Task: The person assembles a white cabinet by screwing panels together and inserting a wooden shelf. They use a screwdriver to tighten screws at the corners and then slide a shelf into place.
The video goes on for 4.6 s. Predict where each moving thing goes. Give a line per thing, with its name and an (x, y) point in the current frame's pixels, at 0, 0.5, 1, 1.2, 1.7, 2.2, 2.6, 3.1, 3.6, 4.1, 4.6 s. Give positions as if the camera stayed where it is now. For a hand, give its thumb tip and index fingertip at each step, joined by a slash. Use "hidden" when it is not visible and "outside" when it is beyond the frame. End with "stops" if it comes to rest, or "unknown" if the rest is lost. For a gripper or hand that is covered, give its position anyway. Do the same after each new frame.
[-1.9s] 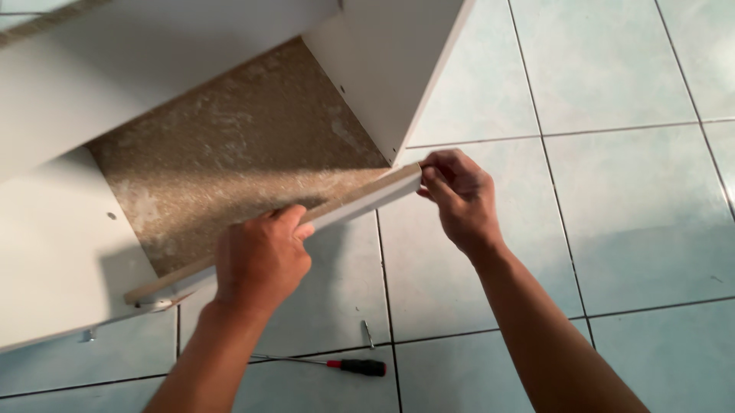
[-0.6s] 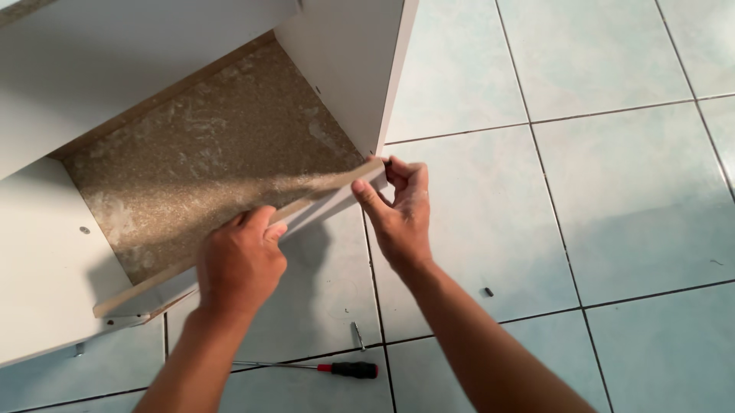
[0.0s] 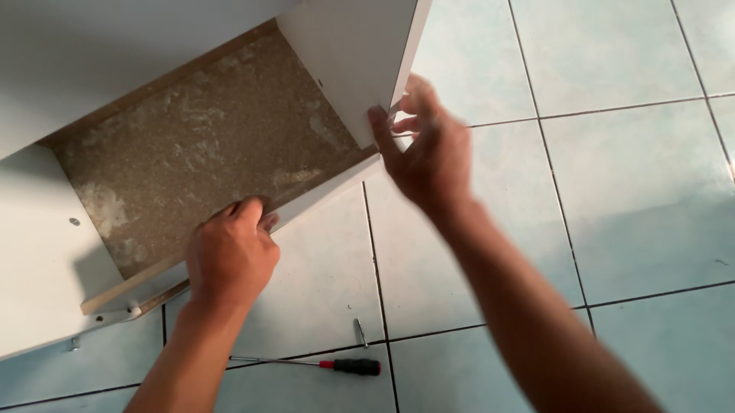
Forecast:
narrow white chipboard rail: (258, 224) (248, 225) (250, 222) (248, 225) (241, 226) (242, 223) (210, 250) (210, 250) (210, 250) (218, 251) (241, 240)
white chipboard cabinet: (189, 103) (189, 111) (191, 110) (189, 110) (178, 112) (182, 105) (152, 120) (149, 128) (125, 111) (89, 122) (79, 123)
left hand: (261, 223)/(262, 220) (255, 219)/(256, 221) (256, 213)/(253, 219) (256, 215)/(255, 218) (260, 221)/(258, 222) (263, 221)/(265, 216) (177, 305)/(172, 295) (122, 356)/(102, 308) (105, 339)/(91, 319) (99, 329)/(87, 316) (102, 337)/(97, 321)
right hand: (373, 115)/(399, 99) (376, 108)/(390, 125) (377, 111)/(388, 123) (378, 112)/(392, 127) (376, 112)/(394, 132) (369, 111)/(387, 127) (413, 134)/(378, 127) (406, 168)/(383, 144) (157, 286)/(126, 255) (138, 302)/(145, 297) (149, 302)/(151, 293)

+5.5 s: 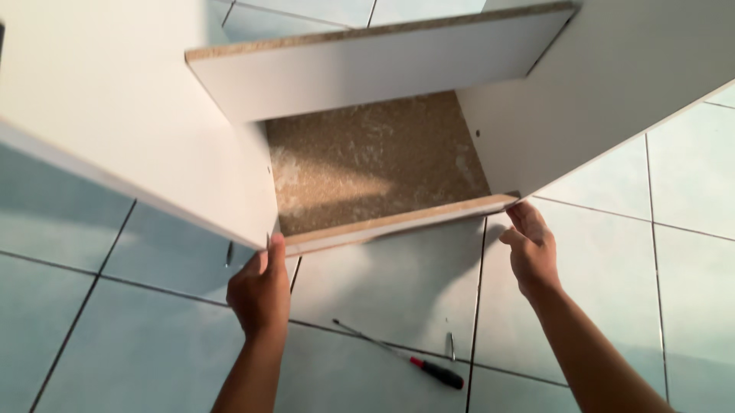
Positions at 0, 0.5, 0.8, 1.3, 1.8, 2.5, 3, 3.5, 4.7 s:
narrow white chipboard rail: (400, 224) (420, 220) (475, 202) (613, 113) (642, 104) (683, 90) stops
white chipboard cabinet: (373, 120) (385, 108) (427, 103) (510, 102) (561, 83) (615, 106) stops
screwdriver with black and red handle: (412, 359) (412, 359) (412, 359) (412, 359) (430, 351) (505, 344) (469, 332) (467, 323) (455, 302)
left hand: (277, 236)/(277, 248) (313, 278)/(290, 258) (382, 305)/(356, 264) (480, 317)/(453, 271) (550, 312)/(500, 260) (388, 200)/(384, 202) (520, 237)/(515, 232) (514, 225)/(515, 226) (502, 166)/(505, 159)
right hand: (508, 238)/(510, 200) (520, 226)/(520, 183) (542, 194)/(564, 161) (505, 335)/(497, 314) (454, 333)/(454, 313) (498, 388)/(496, 362) (459, 371)/(455, 359) (456, 361)/(447, 348) (449, 328)/(437, 333)

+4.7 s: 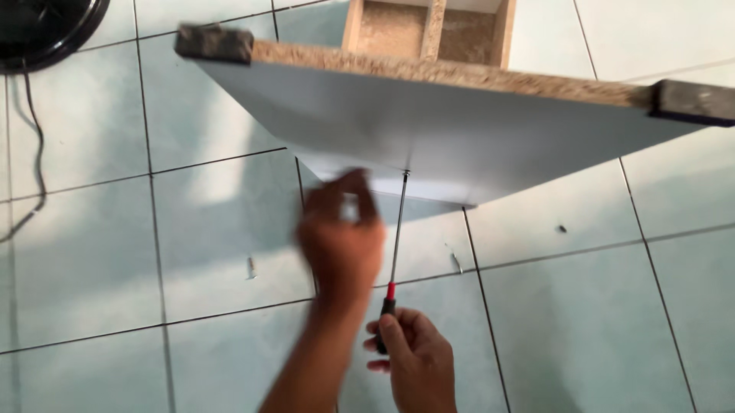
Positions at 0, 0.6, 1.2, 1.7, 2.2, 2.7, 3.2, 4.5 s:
white chipboard cabinet: (425, 86) outside outside outside outside (448, 28) (438, 41) (409, 7)
screwdriver with black and red handle: (392, 285) (429, 228) (420, 211) (431, 196) (419, 190) (410, 185) (387, 172) (367, 177)
left hand: (360, 174)/(361, 166) (304, 68)/outside (305, 42)/outside (309, 31)/outside (305, 29)/outside (294, 47)/outside (292, 49)/outside (283, 37)/outside
right hand: (387, 313)/(384, 316) (408, 283)/(405, 292) (406, 288)/(386, 295) (433, 275)/(409, 279) (416, 254)/(391, 261) (418, 248)/(397, 260) (415, 245)/(391, 249) (394, 259)/(380, 266)

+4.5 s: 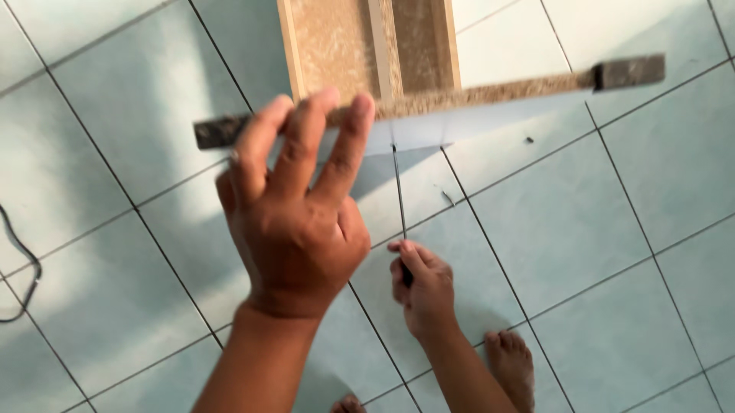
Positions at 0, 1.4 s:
white chipboard cabinet: (385, 80) (361, 12)
screwdriver with black and red handle: (404, 235) (404, 254)
left hand: (316, 170)/(366, 101) (316, 199)/(346, 150)
right hand: (407, 244)/(396, 250) (408, 258)/(394, 271)

